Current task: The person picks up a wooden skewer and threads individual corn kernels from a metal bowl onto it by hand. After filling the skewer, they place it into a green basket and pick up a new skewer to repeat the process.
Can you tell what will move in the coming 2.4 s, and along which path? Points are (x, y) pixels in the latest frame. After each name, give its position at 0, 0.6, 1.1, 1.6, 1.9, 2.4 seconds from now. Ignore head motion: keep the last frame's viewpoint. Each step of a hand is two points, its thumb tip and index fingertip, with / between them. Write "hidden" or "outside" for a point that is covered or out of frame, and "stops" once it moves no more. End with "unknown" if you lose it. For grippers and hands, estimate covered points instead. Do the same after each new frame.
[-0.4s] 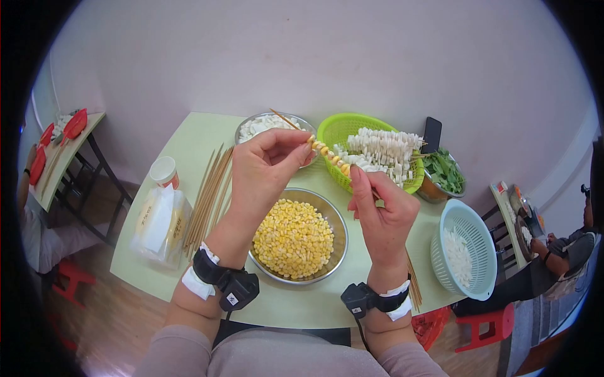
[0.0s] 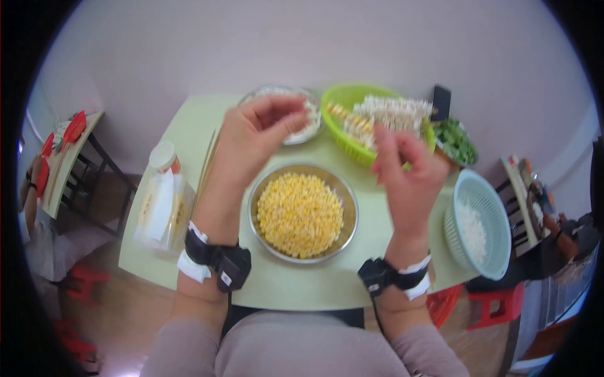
wooden skewer with corn kernels: (353, 119) (418, 124) (416, 124) (385, 121) (369, 125) (362, 124)
single yellow corn kernel: hidden hidden hidden (288, 109) (283, 101) (277, 98)
left hand: (300, 118)/(301, 104) (300, 184)/(303, 178) (301, 187)/(303, 183) (285, 111)/(284, 103) (277, 102)/(275, 94) (272, 98)/(269, 90)
right hand: (381, 133)/(379, 143) (450, 129)/(438, 136) (446, 126)/(436, 137) (416, 132)/(413, 143) (405, 135)/(402, 146) (400, 137)/(399, 147)

